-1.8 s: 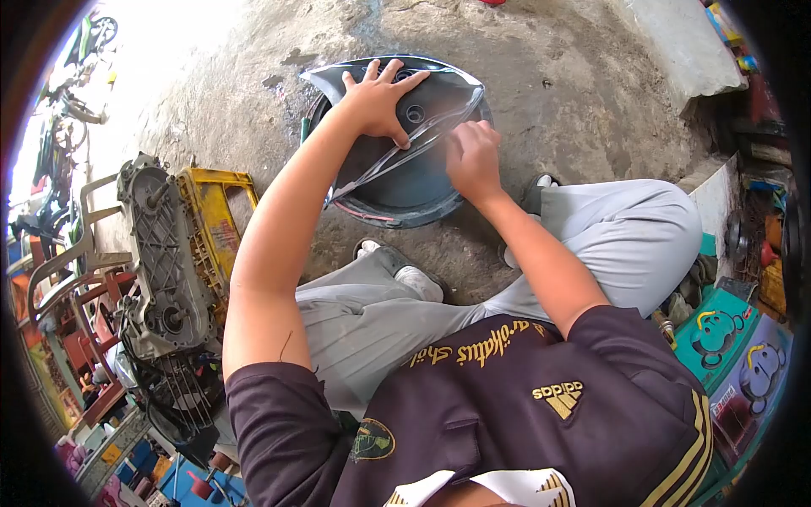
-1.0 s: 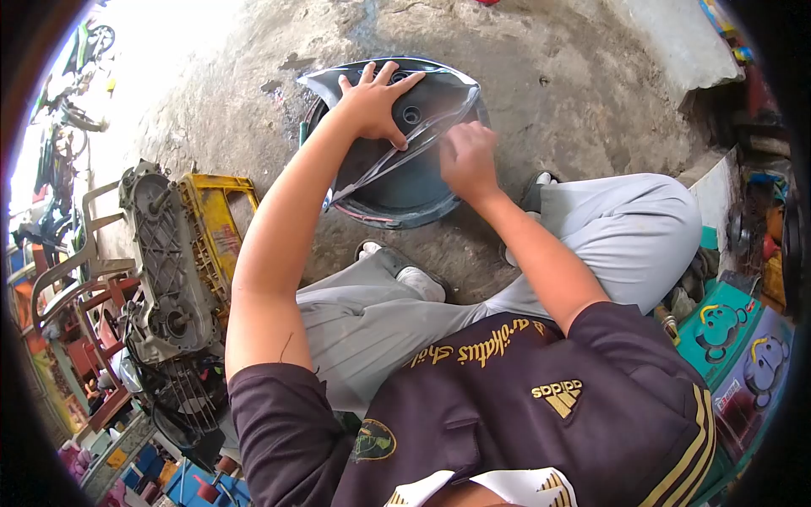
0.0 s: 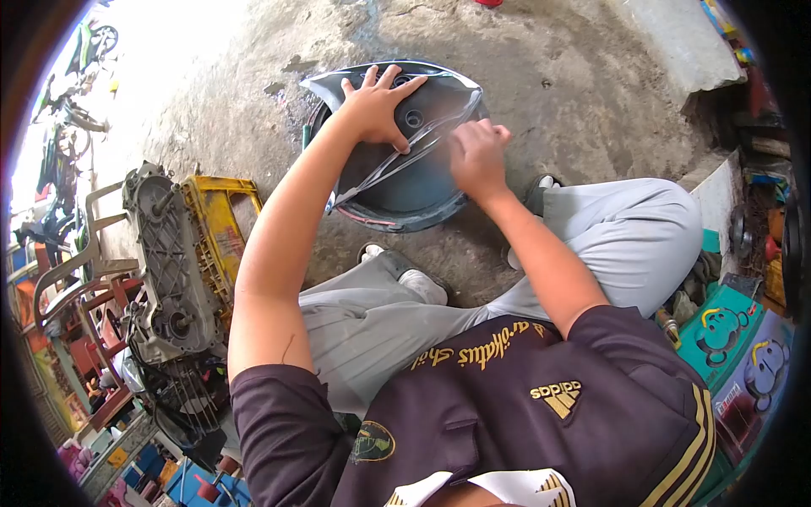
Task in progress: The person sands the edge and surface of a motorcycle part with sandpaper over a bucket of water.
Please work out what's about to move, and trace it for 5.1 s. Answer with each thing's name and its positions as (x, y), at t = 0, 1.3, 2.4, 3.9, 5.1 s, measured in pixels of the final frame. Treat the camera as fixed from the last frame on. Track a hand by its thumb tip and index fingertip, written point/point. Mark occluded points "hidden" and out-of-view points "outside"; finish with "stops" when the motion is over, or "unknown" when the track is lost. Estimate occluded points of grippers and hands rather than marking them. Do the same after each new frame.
small dark piece of sandpaper: hidden (452, 143) (450, 152) (436, 132) (277, 166)
left hand: (397, 152)/(425, 77) (396, 151)/(425, 76) (398, 152)/(425, 78) (402, 157)/(378, 126) (258, 172)/(266, 166)
right hand: (452, 141)/(453, 141) (449, 143)/(450, 142) (444, 155)/(445, 155) (437, 134)/(435, 123) (445, 191)/(452, 182)

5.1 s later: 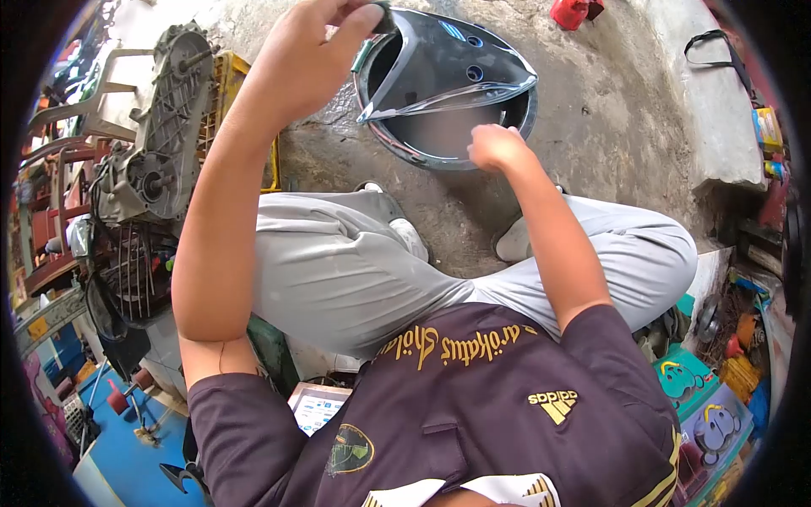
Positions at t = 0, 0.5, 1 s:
small dark piece of sandpaper: (383, 19) (387, 38) (402, 49)
left hand: (367, 11)/(368, 17) (373, 35)/(369, 28) (395, 46)/(390, 43)
right hand: (474, 150)/(481, 147) (451, 129)/(454, 127) (428, 128)/(425, 141)

